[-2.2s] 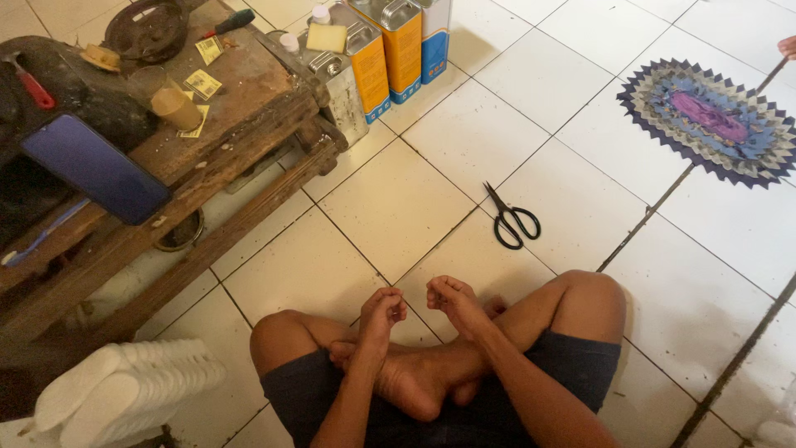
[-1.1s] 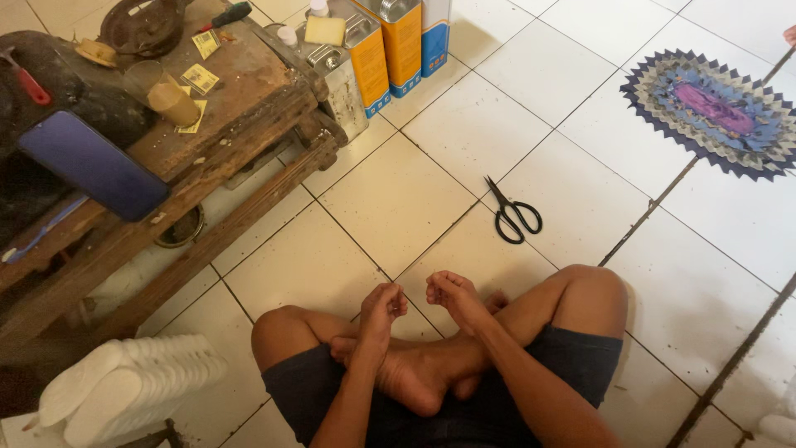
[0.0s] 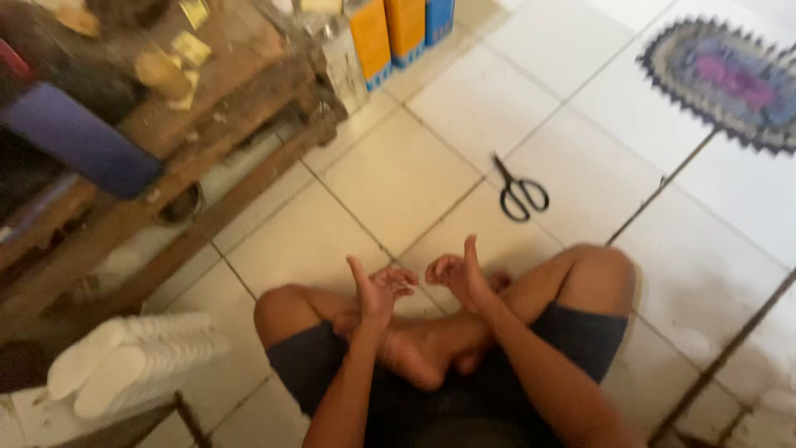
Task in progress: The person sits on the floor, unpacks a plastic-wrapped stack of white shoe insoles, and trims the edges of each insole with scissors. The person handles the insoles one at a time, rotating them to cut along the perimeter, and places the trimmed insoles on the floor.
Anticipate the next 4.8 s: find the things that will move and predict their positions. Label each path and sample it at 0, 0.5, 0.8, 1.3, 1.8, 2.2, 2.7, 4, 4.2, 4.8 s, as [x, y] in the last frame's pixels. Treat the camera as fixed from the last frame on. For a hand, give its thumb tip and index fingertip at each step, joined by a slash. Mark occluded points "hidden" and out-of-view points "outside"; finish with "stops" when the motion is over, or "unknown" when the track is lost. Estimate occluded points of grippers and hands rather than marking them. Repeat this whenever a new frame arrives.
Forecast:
black scissors: [519, 190] [519, 190] [519, 190] [519, 190] [506, 186] [437, 253] [423, 258] [426, 262] [426, 261] [401, 272]
clear plastic bag: hidden hidden hidden outside outside outside outside [740, 324] [740, 325] [719, 269]
stack of white insoles: hidden hidden hidden hidden hidden hidden hidden [694, 360] [693, 359] [509, 267]
stack of white insoles: hidden hidden hidden hidden hidden hidden hidden [719, 335] [716, 333] [536, 248]
stack of white insoles: hidden hidden hidden hidden hidden hidden hidden [753, 314] [751, 312] [566, 232]
stack of white insoles: hidden hidden hidden hidden hidden hidden hidden [784, 292] [784, 293] [596, 218]
left hand: [346, 263]/[396, 286] [369, 248]/[380, 287] [359, 237]/[368, 280] [378, 264]/[389, 285] [501, 289]/[492, 290] [485, 285]/[485, 289] [422, 252]/[432, 264] [410, 247]/[423, 255] [410, 246]/[422, 255] [397, 259]/[407, 266]
right hand: [475, 238]/[442, 275] [468, 227]/[464, 273] [456, 222]/[464, 267] [513, 204]/[529, 193] [483, 205]/[497, 189] [420, 278]/[420, 265] [791, 379]/outside [731, 362]/[728, 360] [719, 357]/[719, 355] [735, 294]/[744, 290]

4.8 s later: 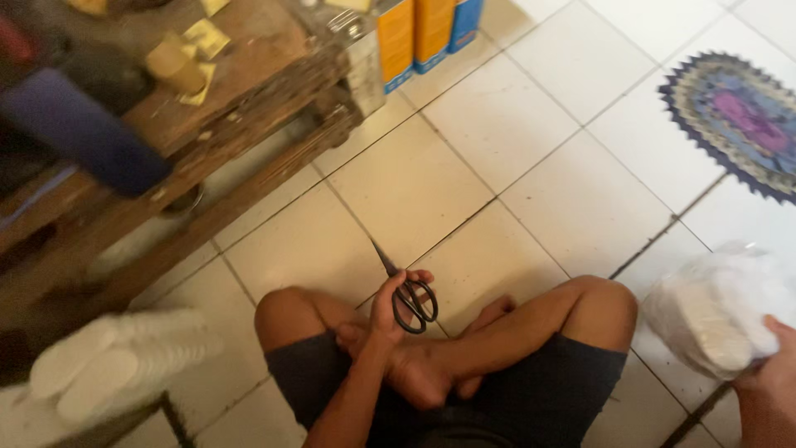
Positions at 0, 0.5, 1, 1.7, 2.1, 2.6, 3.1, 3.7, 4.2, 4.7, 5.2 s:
black scissors: [408, 291] [367, 301] [426, 273] [505, 234] stops
clear plastic bag: [718, 311] [436, 200] [383, 198] [397, 212] [405, 195] stops
stack of white insoles: [513, 290] [395, 216] [338, 211] [345, 217] [394, 238] [411, 236] stops
stack of white insoles: [541, 273] [423, 202] [366, 203] [376, 212] [397, 207] stops
stack of white insoles: [573, 260] [450, 191] [397, 193] [411, 203] [395, 177] [392, 167] stops
stack of white insoles: [604, 249] [478, 183] [428, 181] [446, 204] [403, 146] [384, 140] stops
left hand: [401, 273]/[411, 280] [353, 281]/[371, 278] [433, 271]/[434, 258] [336, 224]/[327, 216] [398, 255]/[398, 255] [408, 252]/[407, 254] [417, 251]/[417, 257] [416, 252]/[417, 261] [415, 250]/[417, 253] [414, 257]/[413, 261] [407, 279]/[393, 261]
right hand: [727, 334]/[736, 331] [437, 245]/[436, 236] [425, 308]/[422, 289] [469, 240]/[477, 224] [432, 184]/[447, 163] [425, 263]/[425, 255] [423, 282]/[427, 294] [421, 266]/[426, 261] [438, 270]/[437, 263] [428, 259]/[425, 252] [450, 268]/[462, 246]

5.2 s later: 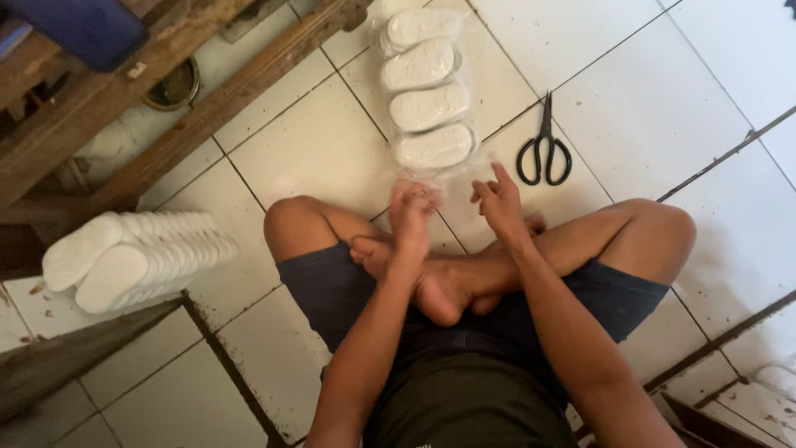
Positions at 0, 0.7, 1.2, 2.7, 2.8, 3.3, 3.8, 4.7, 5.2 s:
clear plastic bag: [430, 97] [427, 101] [439, 68] [461, 75] [461, 75] [448, 77] stops
stack of white insoles: [435, 147] [435, 147] [459, 88] [346, 122] [314, 128] [302, 144] stops
stack of white insoles: [429, 107] [429, 107] [429, 107] [429, 107] [429, 107] [429, 107] [444, 67] [518, 203] [401, 144]
left hand: [426, 193]/[412, 173] [437, 200]/[443, 174] [425, 121]/[428, 86] [351, 131]/[339, 122] [324, 133]/[329, 132] [303, 145]/[267, 122] [385, 132]/[378, 93] [428, 152]/[403, 118] [391, 156]/[377, 147]
right hand: [475, 183]/[490, 160] [450, 169]/[441, 161] [487, 85]/[483, 86] [526, 130]/[521, 129] [555, 143]/[552, 143] [489, 106]/[478, 111] [461, 52]/[446, 80] [530, 204]/[520, 200] [427, 165]/[421, 169]

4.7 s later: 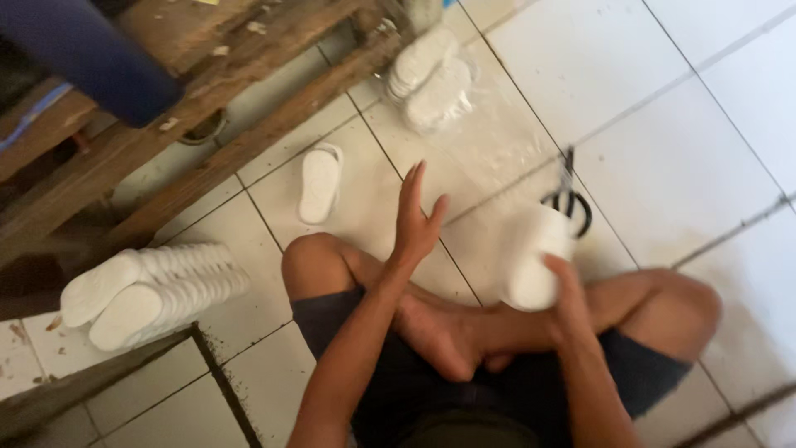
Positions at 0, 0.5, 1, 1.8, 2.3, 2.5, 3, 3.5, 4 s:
clear plastic bag: [470, 118] [470, 118] [470, 131] [464, 120] [464, 124] [474, 118] [483, 120] [484, 120] [470, 139]
stack of white insoles: [536, 258] [420, 188] stops
stack of white insoles: [439, 95] [439, 95] [439, 95] [440, 91] [453, 113] [530, 173] [653, 206] [666, 210] [666, 210]
left hand: [446, 196]/[422, 162] [408, 196]/[394, 184] [398, 204]/[387, 187] [410, 121]/[402, 85] [416, 108]/[412, 76] [417, 112]/[413, 76] [510, 163]/[486, 110] [525, 176]/[528, 156] [387, 74]/[382, 78]
right hand: [548, 256]/[537, 248] [444, 206]/[437, 208] [510, 166]/[495, 158] [439, 82]/[431, 98] [454, 107]/[479, 111] [543, 161]/[535, 155] [666, 191]/[660, 193] [512, 185]/[500, 181] [416, 110]/[419, 102]

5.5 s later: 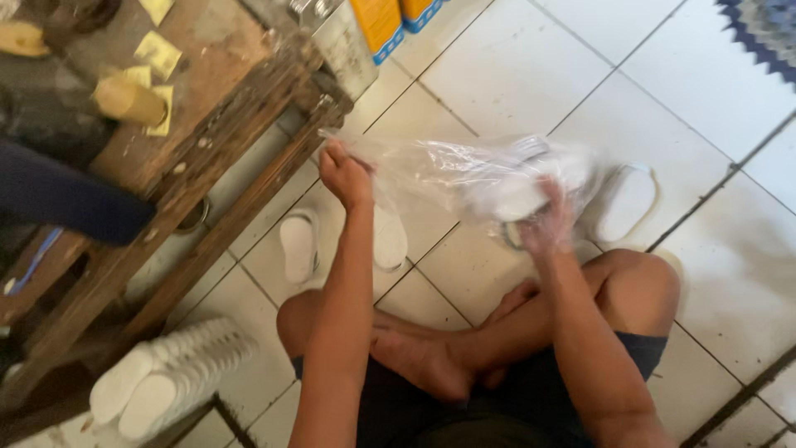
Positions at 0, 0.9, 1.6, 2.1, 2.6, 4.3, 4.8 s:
clear plastic bag: [454, 178] [359, 392] [266, 394] stops
stack of white insoles: [512, 193] [452, 197] stops
left hand: [326, 139]/[343, 143] [302, 434]/[303, 430] outside/[6, 411] outside outside outside outside
right hand: [565, 176]/[537, 157] [440, 175]/[447, 170] [483, 163]/[482, 168] [483, 170]/[484, 175] [480, 171]/[482, 173] [355, 336]/[333, 326] [360, 359]/[350, 344]

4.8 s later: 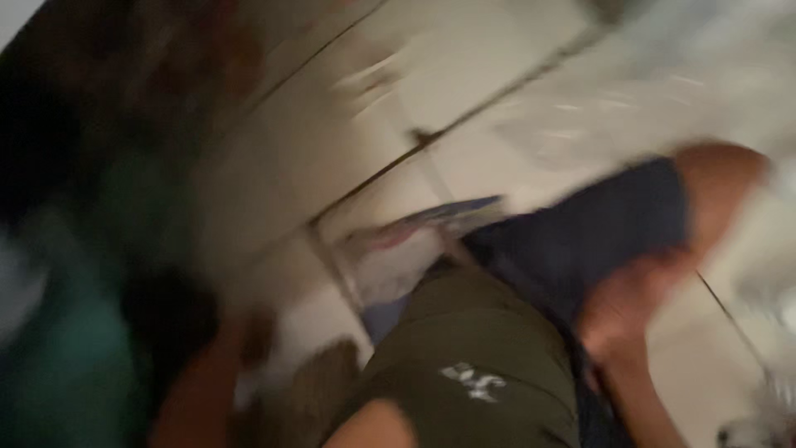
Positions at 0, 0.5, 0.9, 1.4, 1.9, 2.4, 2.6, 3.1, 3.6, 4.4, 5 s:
black scissors: outside outside outside outside [730, 440] [756, 439] outside [761, 423] [732, 366] outside [676, 394]
stack of white insoles: outside outside outside outside outside outside outside [755, 322] [780, 323] outside outside
right hand: [678, 256]/[665, 231] outside [787, 444]/outside [738, 421]/[761, 447] [699, 419]/outside [739, 414]/[716, 420] [748, 421]/[724, 423] [744, 395]/[718, 396] [726, 345]/[701, 341] outside/[783, 278] [672, 377]/[649, 367]

